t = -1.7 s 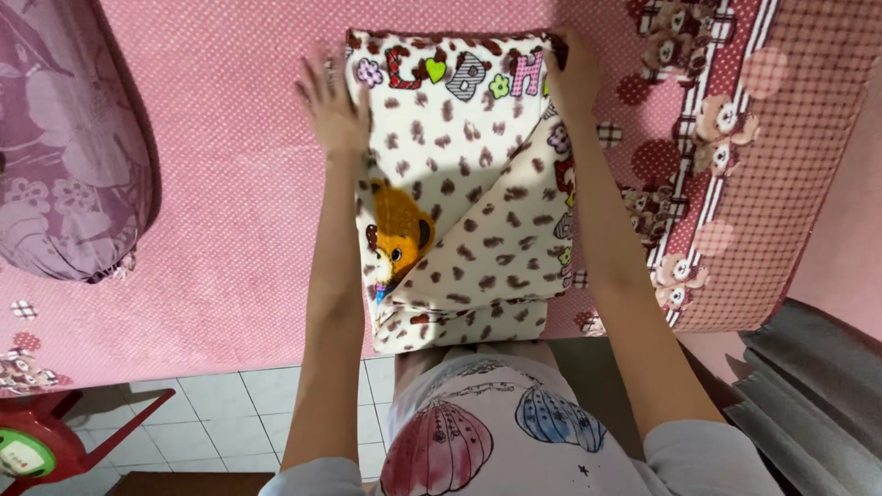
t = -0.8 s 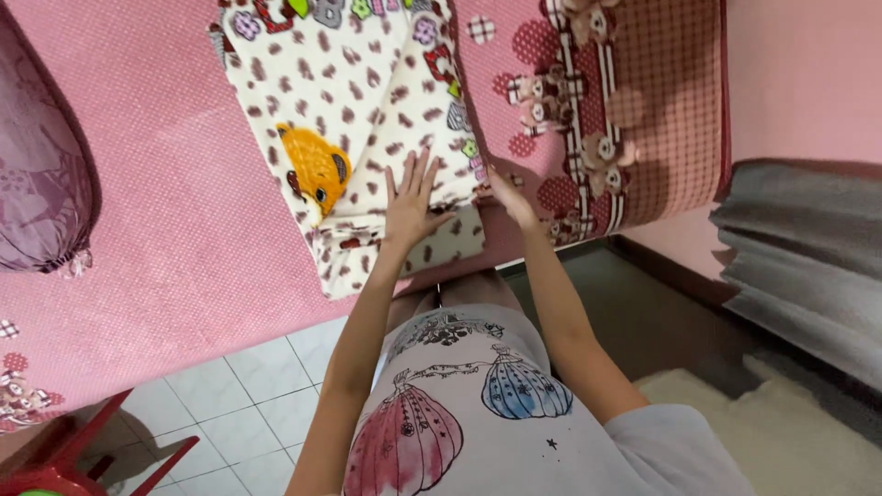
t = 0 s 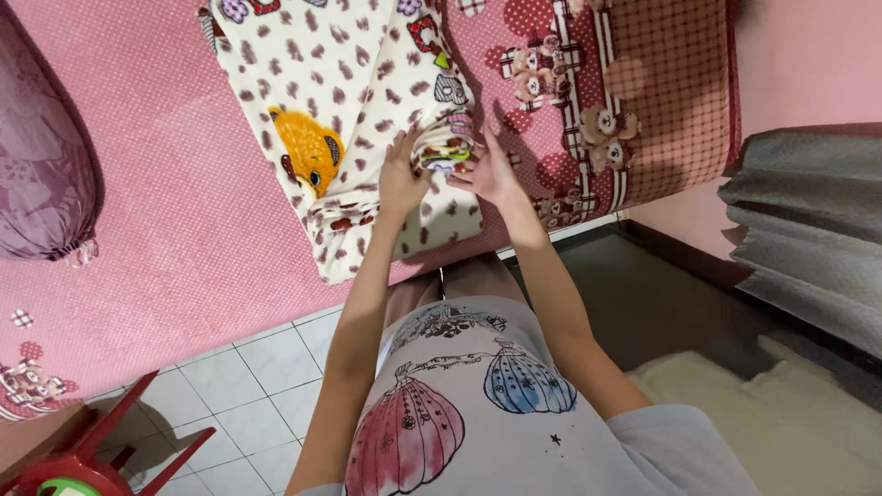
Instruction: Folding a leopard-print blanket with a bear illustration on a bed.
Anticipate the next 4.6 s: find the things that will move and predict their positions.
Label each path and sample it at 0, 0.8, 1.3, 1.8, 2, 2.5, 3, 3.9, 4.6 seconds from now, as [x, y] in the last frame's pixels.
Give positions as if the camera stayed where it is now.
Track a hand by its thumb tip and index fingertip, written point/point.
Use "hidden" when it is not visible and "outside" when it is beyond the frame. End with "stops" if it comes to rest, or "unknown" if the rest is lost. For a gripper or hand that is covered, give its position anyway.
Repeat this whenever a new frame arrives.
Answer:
left hand: [424, 170]/[419, 130] [319, 111]/[300, 73] [251, 53]/[254, 65] [278, 80]/[268, 15] [263, 65]/[268, 42] [245, 3]/outside [276, 18]/[256, 7] [387, 202]/[370, 181] [383, 202]/[372, 182]
right hand: [489, 124]/[456, 141] outside outside outside outside outside [371, 14]/outside [399, 184]/[395, 159] [412, 181]/[414, 151]

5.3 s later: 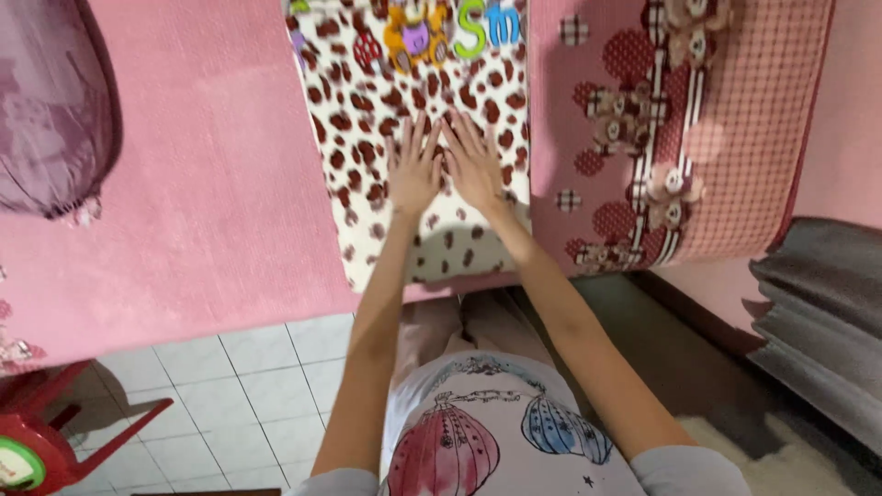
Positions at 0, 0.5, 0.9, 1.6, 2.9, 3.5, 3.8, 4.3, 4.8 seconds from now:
left hand: [441, 152]/[439, 120] [413, 86]/[412, 54] [373, 27]/outside [327, 67]/[321, 69] [370, 249]/[363, 257] [438, 250]/[420, 228] [379, 257]/[351, 243] [401, 180]/[384, 150] [437, 89]/[423, 53]
right hand: [445, 150]/[444, 119] [459, 74]/[473, 34] [476, 25]/outside [505, 64]/[517, 65] [512, 218]/[516, 213] [471, 246]/[491, 220] [499, 242]/[509, 229] [474, 181]/[477, 153] [442, 97]/[441, 63]

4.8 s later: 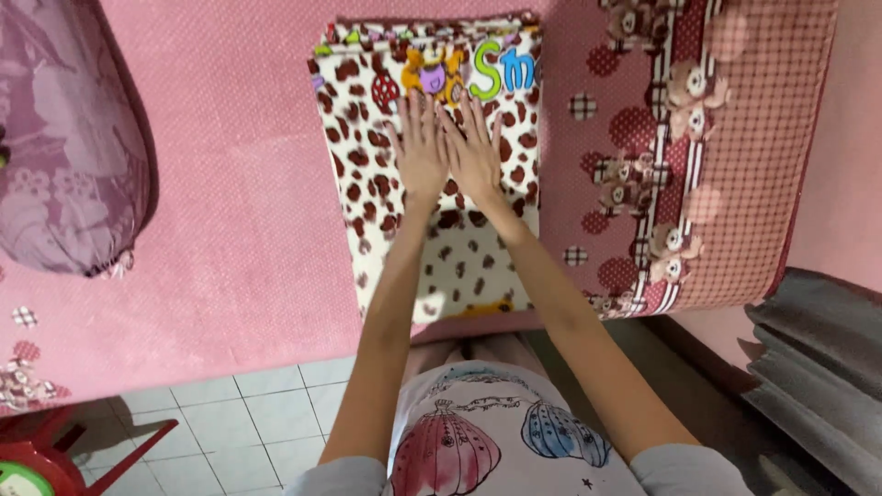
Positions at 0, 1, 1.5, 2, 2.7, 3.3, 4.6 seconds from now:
leopard-print blanket with bear: [434, 168] [434, 168] [434, 168] [434, 168] [429, 67] [432, 61] [472, 243]
left hand: [441, 125]/[428, 92] [418, 218]/[399, 185] [334, 226]/[364, 193] [352, 233]/[367, 199] [342, 106]/[338, 114] [364, 131]/[339, 126] [426, 298]/[389, 308]
right hand: [446, 133]/[445, 101] [462, 206]/[466, 173] [541, 200]/[507, 184] [544, 198]/[512, 179] [536, 89]/[557, 122] [527, 106]/[526, 112] [568, 240]/[590, 214]

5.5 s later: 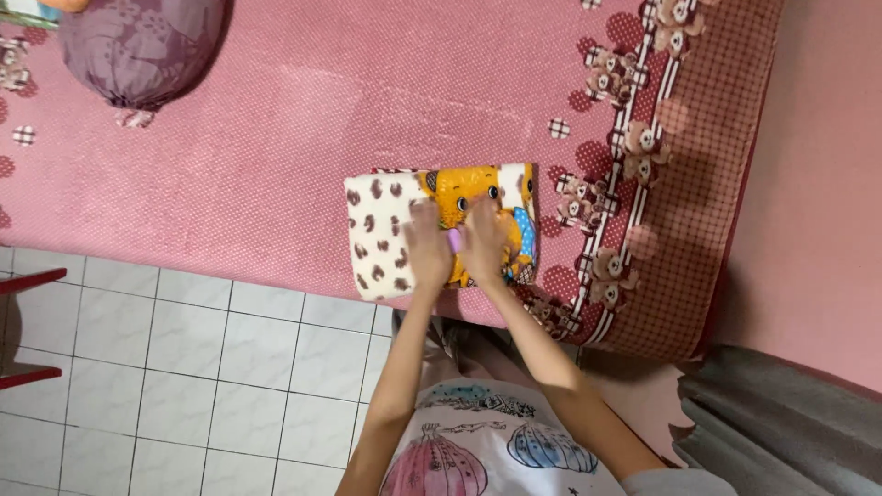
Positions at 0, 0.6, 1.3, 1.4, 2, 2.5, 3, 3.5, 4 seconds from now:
leopard-print blanket with bear: [441, 229] [441, 229] [446, 234] [445, 229] [448, 169] [443, 186] stops
left hand: [440, 229]/[427, 205] [442, 204]/[429, 175] [382, 203]/[349, 203] [377, 200]/[364, 189] [371, 229]/[371, 204] [415, 185]/[402, 159] [370, 151]/[351, 146] [415, 213]/[400, 187] [406, 259]/[401, 229]
right hand: [469, 227]/[473, 198] [449, 211]/[455, 190] [501, 186]/[510, 186] [501, 181]/[518, 177] [526, 220]/[526, 204] [504, 191]/[500, 175] [517, 150]/[529, 135] [482, 218]/[486, 190] [491, 249]/[506, 225]

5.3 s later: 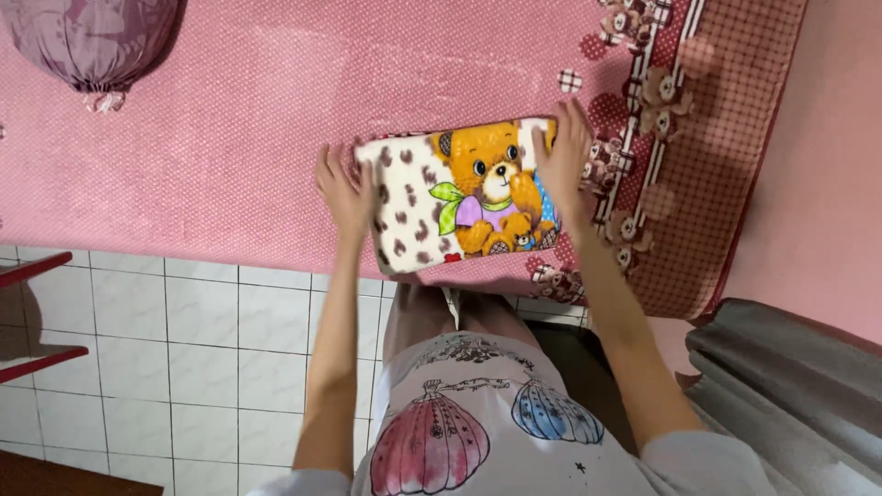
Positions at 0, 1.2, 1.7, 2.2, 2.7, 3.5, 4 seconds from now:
leopard-print blanket with bear: [463, 194] [455, 191] [394, 228] [151, 284] [140, 270] [105, 286] [89, 255]
left hand: [368, 163]/[334, 144] [382, 180]/[372, 183] [295, 217]/[301, 210] [49, 264]/[73, 240] [42, 250]/[64, 228] outside/[20, 240] outside/[11, 205]
right hand: [536, 123]/[557, 103] [531, 170]/[547, 155] [478, 202]/[475, 181] [230, 281]/[246, 248] [221, 268]/[241, 236] [199, 277]/[216, 248] [175, 253]/[201, 223]

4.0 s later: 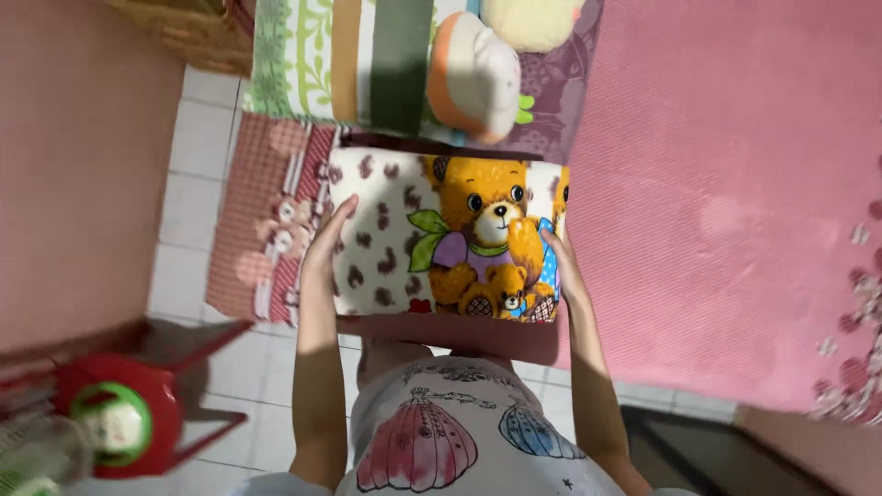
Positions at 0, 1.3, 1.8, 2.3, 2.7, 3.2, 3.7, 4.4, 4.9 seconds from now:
leopard-print blanket with bear: [446, 236] [426, 111] [421, 101] [420, 66] stops
left hand: [357, 199]/[347, 193] [354, 81]/[334, 108] [355, 73]/[326, 85] [383, 78]/[371, 43] [387, 73]/[377, 42] [378, 77]/[358, 38] [385, 139]/[358, 96] [606, 290]/[649, 247] [735, 433]/[808, 404]
right hand: [545, 231]/[549, 206] [512, 104]/[521, 111] [511, 93]/[534, 97] [458, 62]/[470, 37] [468, 59]/[482, 37] [497, 52]/[520, 28] [525, 146]/[550, 124] [666, 326]/[704, 299] [792, 488]/outside

